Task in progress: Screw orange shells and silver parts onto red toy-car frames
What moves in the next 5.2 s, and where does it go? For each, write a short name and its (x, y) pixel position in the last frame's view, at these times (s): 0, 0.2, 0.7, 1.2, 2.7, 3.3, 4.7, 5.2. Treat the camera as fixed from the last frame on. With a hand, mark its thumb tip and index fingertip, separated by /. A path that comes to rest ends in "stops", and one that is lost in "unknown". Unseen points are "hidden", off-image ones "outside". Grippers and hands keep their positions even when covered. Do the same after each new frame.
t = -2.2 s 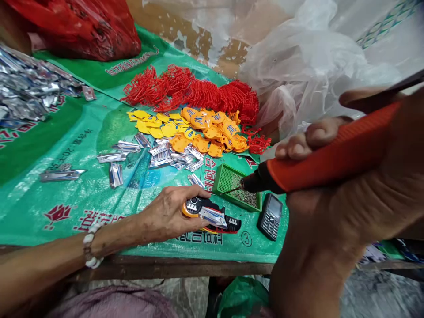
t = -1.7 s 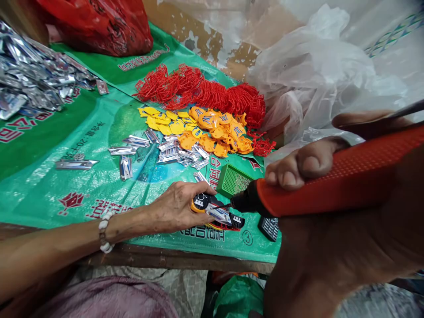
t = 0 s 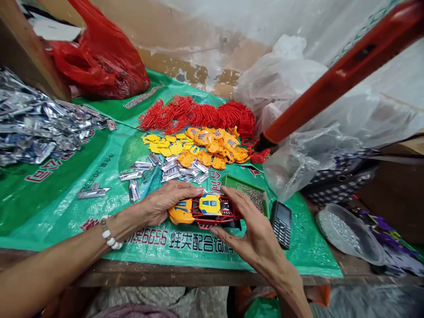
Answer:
red and orange toy car: (204, 210) (209, 211) (195, 197) (186, 202) (191, 215) (194, 204) (51, 224) (62, 228)
silver side trim part: hidden hidden hidden (203, 192) (198, 206) (200, 197) hidden hidden
left hand: (209, 190)/(202, 199) (203, 182)/(197, 197) (189, 187)/(181, 171) (186, 182)/(184, 173) (194, 195)/(195, 199) (191, 189)/(187, 189) (39, 205)/(60, 203) (47, 204)/(72, 204)
right hand: (214, 228)/(222, 190) (212, 219)/(218, 198) (199, 212)/(200, 215) (206, 191)/(207, 195) (198, 198)/(201, 192) (206, 195)/(212, 205) (75, 148)/(85, 146) (86, 148)/(99, 156)

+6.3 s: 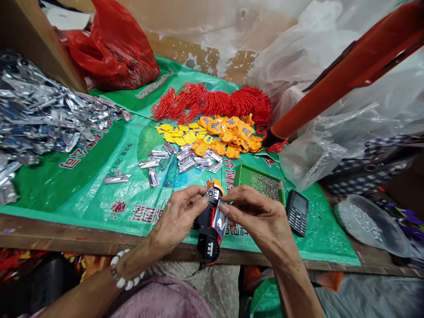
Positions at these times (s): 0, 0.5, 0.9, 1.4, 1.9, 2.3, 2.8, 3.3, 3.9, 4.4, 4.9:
red and orange toy car: (211, 221) (212, 218) (210, 217) (212, 216) (213, 215) (216, 218) (218, 213) (214, 208) (221, 207) (225, 202) (229, 203)
silver side trim part: (219, 217) (220, 224) (216, 220) (218, 217) (221, 216) (224, 217) (221, 211) (219, 209) (223, 205) (227, 199) (231, 200)
left hand: (213, 198)/(215, 200) (211, 195)/(212, 196) (209, 196)/(207, 196) (210, 198)/(209, 198) (210, 199)/(210, 197) (214, 200)/(211, 199) (211, 200)/(208, 198) (213, 207)/(204, 202) (213, 219)/(222, 205) (222, 213)/(225, 202) (220, 207)/(231, 203)
right hand: (219, 208)/(219, 206) (220, 210)/(220, 206) (218, 213)/(216, 219) (223, 217)/(216, 214) (226, 215)/(217, 209) (229, 214)/(220, 210) (225, 208)/(228, 207) (220, 200)/(215, 195) (223, 197)/(221, 197) (234, 210)/(232, 196) (252, 201)/(251, 189)

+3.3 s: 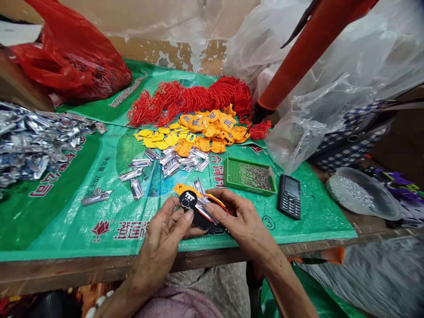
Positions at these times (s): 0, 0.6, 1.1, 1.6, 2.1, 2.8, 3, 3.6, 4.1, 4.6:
orange electric screwdriver: (305, 51) (305, 51) (305, 51) (305, 51) outside (396, 31) (393, 41) (359, 86) (358, 85) (354, 83)
red and orange toy car: (201, 210) (208, 207) (212, 202) (215, 202) (219, 209) (231, 207) stops
silver side trim part: (206, 210) (210, 206) (213, 198) (218, 199) (218, 206) (232, 205) stops
left hand: (197, 210)/(191, 205) (202, 222)/(209, 205) (210, 214)/(211, 201) (208, 208)/(218, 201) (202, 207)/(218, 207) (210, 204)/(229, 207) (209, 205)/(228, 207) (211, 205)/(229, 207) stops
right hand: (204, 202)/(201, 196) (207, 197)/(209, 196) (223, 208)/(219, 193) (239, 195)/(237, 183) (276, 66)/(301, 41) (286, 105)/(302, 95) (282, 111)/(295, 110) (273, 123)/(281, 111) (273, 122)/(283, 108) (272, 121)/(278, 115)

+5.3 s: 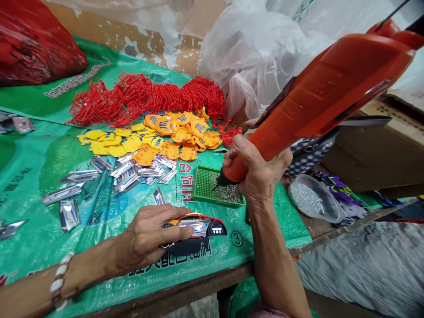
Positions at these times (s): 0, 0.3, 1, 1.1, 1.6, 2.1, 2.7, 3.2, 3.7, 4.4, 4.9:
orange electric screwdriver: (318, 102) (314, 102) hidden hidden hidden (299, 140) (302, 110) (298, 111) (292, 133) hidden hidden
red and orange toy car: (195, 231) (194, 232) (190, 232) (191, 231) (190, 231) (187, 231) (193, 230) (194, 230) (190, 230) (190, 233) (187, 236)
left hand: (172, 230)/(191, 231) (174, 230)/(191, 231) (177, 231)/(192, 231) (178, 234)/(192, 230) (175, 230)/(192, 231) (170, 228)/(194, 231) (172, 228)/(194, 231) (171, 230)/(194, 231) (175, 229)/(194, 231) (185, 231)/(187, 226) (181, 231)/(186, 226)
right hand: (234, 135)/(243, 124) (227, 138)/(238, 133) unknown

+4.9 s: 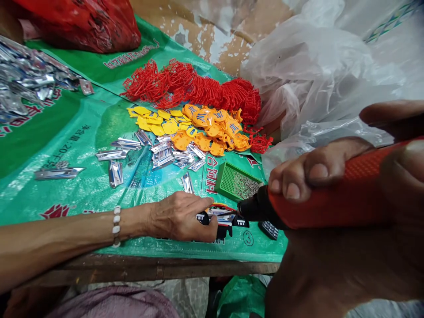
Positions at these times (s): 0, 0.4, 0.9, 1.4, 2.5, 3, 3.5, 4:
orange electric screwdriver: (344, 190) (346, 187) (345, 183) (344, 181) (347, 184) (344, 183) (342, 171) (405, 144)
left hand: (213, 214)/(218, 210) (211, 215)/(214, 216) (208, 208)/(211, 212) (213, 212)/(209, 216) (207, 209)/(211, 208) (206, 209)/(211, 208) (207, 208)/(210, 209) (205, 208)/(212, 206)

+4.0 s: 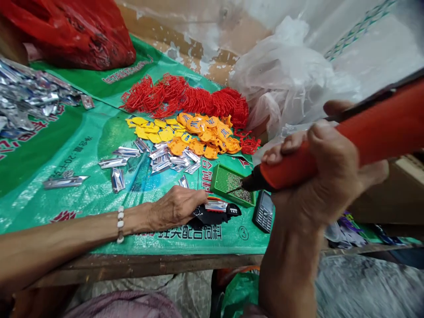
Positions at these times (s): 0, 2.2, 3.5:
orange electric screwdriver: (344, 141) (370, 126) (334, 81)
red and orange toy car: (212, 212) (212, 213) (224, 223)
silver side trim part: (216, 206) (214, 206) (221, 238)
left hand: (201, 206)/(208, 204) (198, 203)/(207, 206) (216, 246)/(231, 182)
right hand: (314, 125)/(318, 124) (271, 151)/(269, 163) (233, 244)/(261, 200)

